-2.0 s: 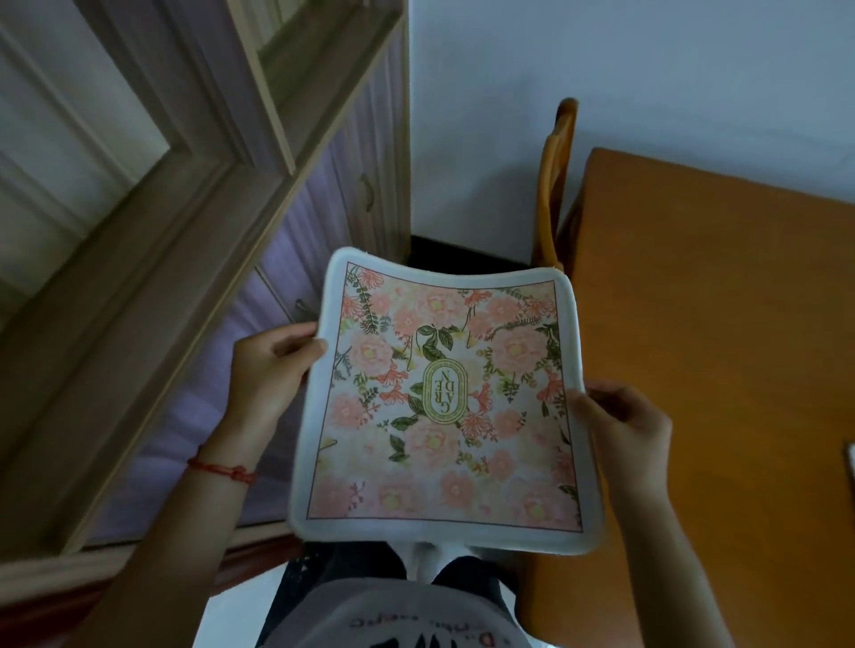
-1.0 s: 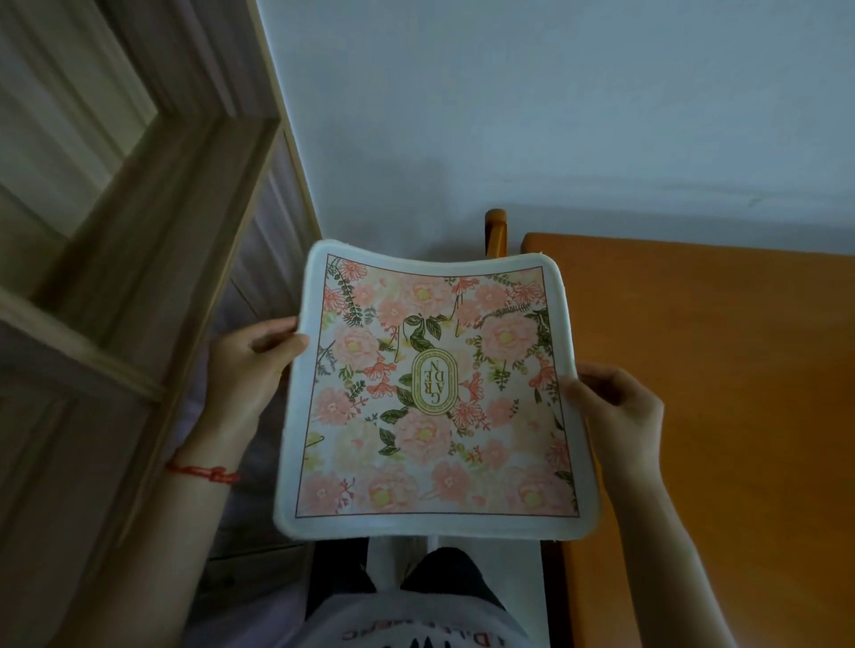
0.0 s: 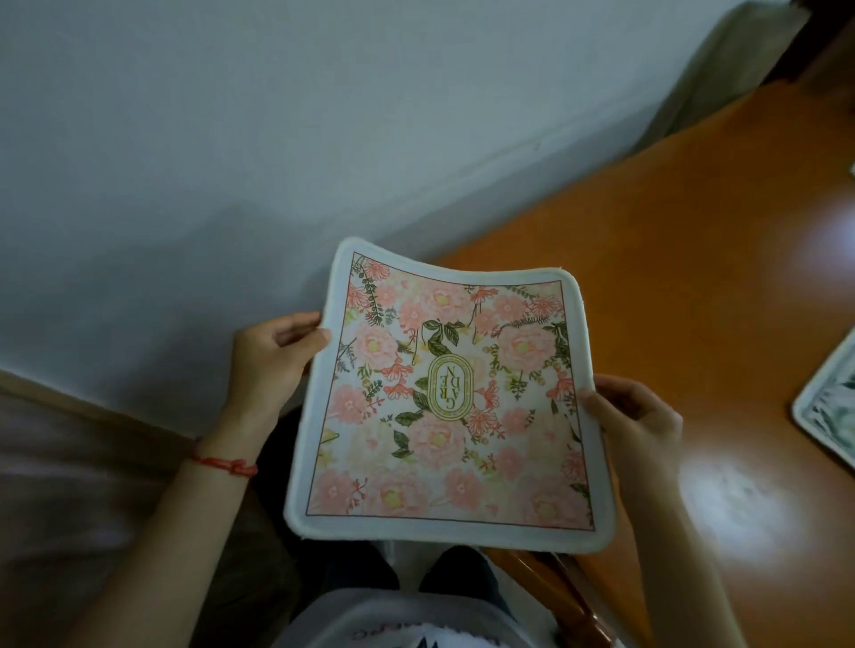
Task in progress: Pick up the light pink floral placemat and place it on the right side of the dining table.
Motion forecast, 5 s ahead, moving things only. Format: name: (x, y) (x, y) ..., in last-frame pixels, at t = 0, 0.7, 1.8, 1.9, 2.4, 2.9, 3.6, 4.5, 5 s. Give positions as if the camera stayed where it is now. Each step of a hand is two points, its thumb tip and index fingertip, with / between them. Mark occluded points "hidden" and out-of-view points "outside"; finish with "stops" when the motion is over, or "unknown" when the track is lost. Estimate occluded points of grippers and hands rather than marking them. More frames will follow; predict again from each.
light pink floral placemat: (450, 390) (569, 370) (578, 356) (577, 357) (576, 359) (583, 358) stops
left hand: (328, 332)/(321, 309) (488, 277)/(488, 261) (532, 283)/(532, 276) (531, 281)/(532, 275) (520, 300)/(525, 284) (508, 322)/(509, 299) (507, 319)/(510, 303) (577, 288)/(588, 276) (554, 290)/(563, 277)
right hand: (581, 392)/(586, 383) (691, 424)/(702, 418) (654, 417)/(661, 418) (654, 420)/(660, 422) (640, 420)/(665, 420) (656, 389)/(693, 394) (680, 385)/(713, 392) (631, 448)/(663, 461) (656, 432)/(689, 440)

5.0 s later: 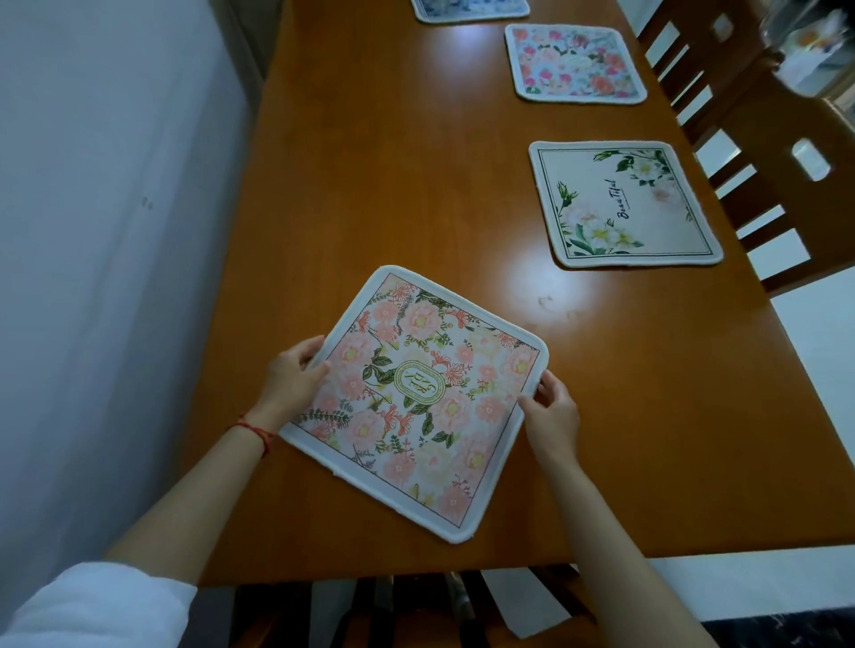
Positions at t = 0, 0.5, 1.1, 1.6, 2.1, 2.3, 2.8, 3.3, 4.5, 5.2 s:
left hand: (328, 359)/(322, 333) (329, 416)/(312, 385) (326, 356)/(316, 332) (325, 364)/(311, 340) (314, 424)/(295, 397) (311, 430)/(292, 402) (297, 352)/(292, 331) (312, 338)/(312, 319) (305, 398)/(296, 376) (300, 416)/(285, 390)
right hand: (521, 392)/(541, 367) (509, 350)/(526, 321) (523, 384)/(536, 355) (517, 392)/(533, 362) (493, 352)/(503, 322) (495, 346)/(505, 319) (541, 388)/(555, 364) (542, 406)/(563, 383) (510, 394)/(527, 369) (498, 382)/(515, 352)

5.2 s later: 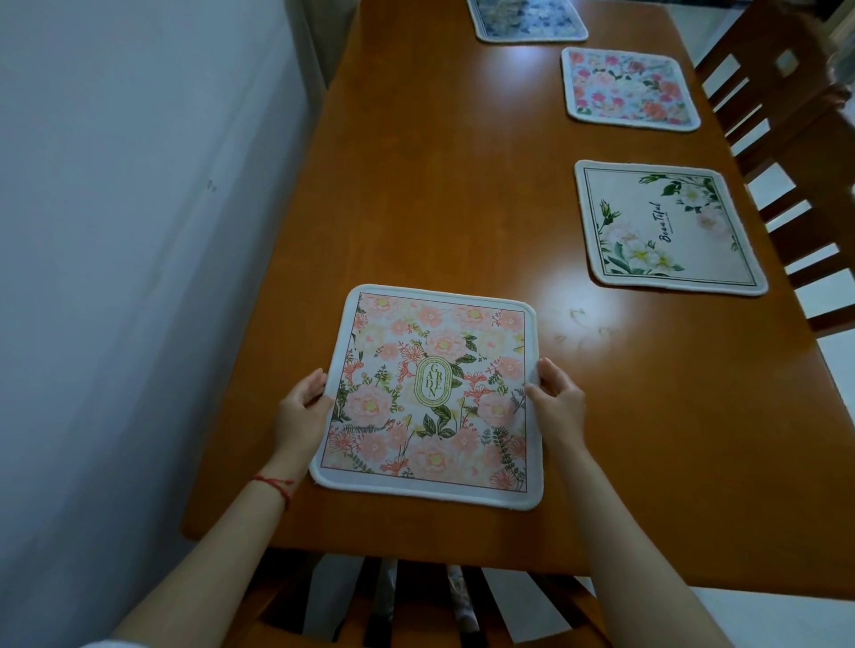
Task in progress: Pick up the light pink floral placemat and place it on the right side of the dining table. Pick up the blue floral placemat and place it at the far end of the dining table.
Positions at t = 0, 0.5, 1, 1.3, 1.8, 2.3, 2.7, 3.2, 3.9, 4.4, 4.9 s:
left hand: (330, 395)/(318, 370) (328, 415)/(321, 388) (334, 414)/(326, 386) (334, 415)/(327, 388) (330, 413)/(323, 385) (345, 414)/(343, 386) (447, 426)/(439, 390) (648, 510)/(631, 453) outside outside outside
right hand: (524, 387)/(543, 360) (527, 401)/(546, 373) (532, 404)/(551, 378) (531, 403)/(552, 377) (526, 404)/(548, 378) (529, 406)/(550, 383) (556, 427)/(584, 393) (755, 573)/(790, 543) outside outside outside

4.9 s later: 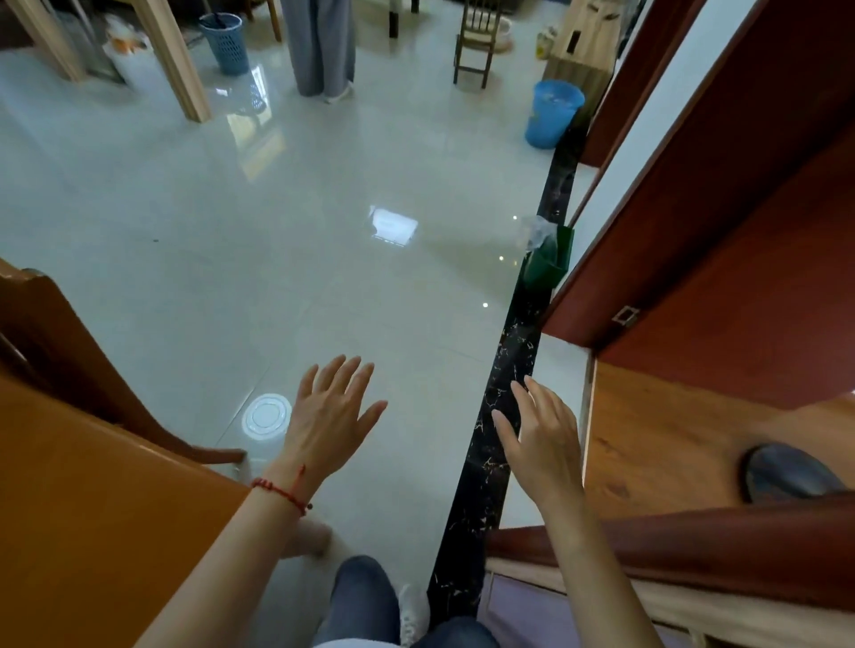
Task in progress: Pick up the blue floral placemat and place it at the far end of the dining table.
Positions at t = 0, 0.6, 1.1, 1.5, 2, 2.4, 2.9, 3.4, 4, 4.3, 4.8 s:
left hand: (383, 385)/(360, 386) (317, 225)/(304, 248) (254, 153)/(242, 184) (213, 102)/(202, 138) (96, 89)/(92, 128) (1, 56)/(1, 95) outside outside outside outside outside
right hand: (497, 411)/(512, 393) (431, 227)/(445, 221) (354, 127)/(367, 140) (290, 71)/(298, 84) (160, 48)/(169, 60) (67, 20)/(79, 32) outside outside outside outside outside

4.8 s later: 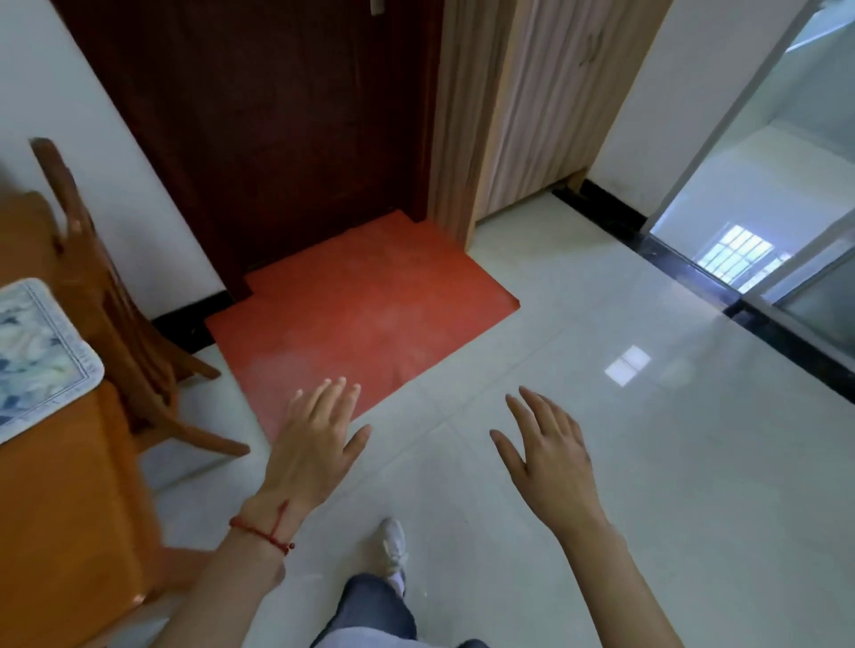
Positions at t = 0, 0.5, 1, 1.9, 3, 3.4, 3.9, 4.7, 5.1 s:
blue floral placemat: (27, 358) (27, 358) (27, 358) (27, 358) (27, 358) (27, 358) outside outside outside
left hand: (367, 410)/(345, 406) (300, 313)/(279, 326) (260, 278)/(245, 313) (103, 212)/(90, 247) outside outside outside outside outside
right hand: (497, 421)/(510, 407) (405, 294)/(415, 282) (346, 241)/(339, 230) (192, 176)/(193, 173) outside outside outside outside outside

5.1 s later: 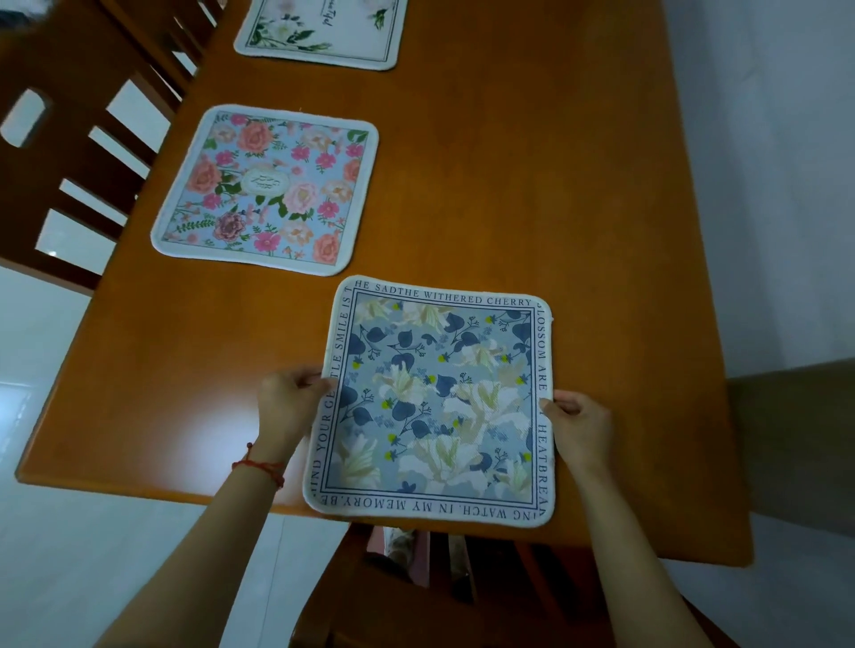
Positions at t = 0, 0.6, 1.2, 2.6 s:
blue floral placemat: (436, 395) (492, 405) (498, 390) (502, 387)
left hand: (330, 377)/(329, 371) (392, 380)/(389, 374) (402, 367)/(395, 365) (409, 366)/(400, 364)
right hand: (544, 400)/(548, 392) (604, 415)/(607, 408) (611, 401)/(613, 395) (615, 400)/(617, 393)

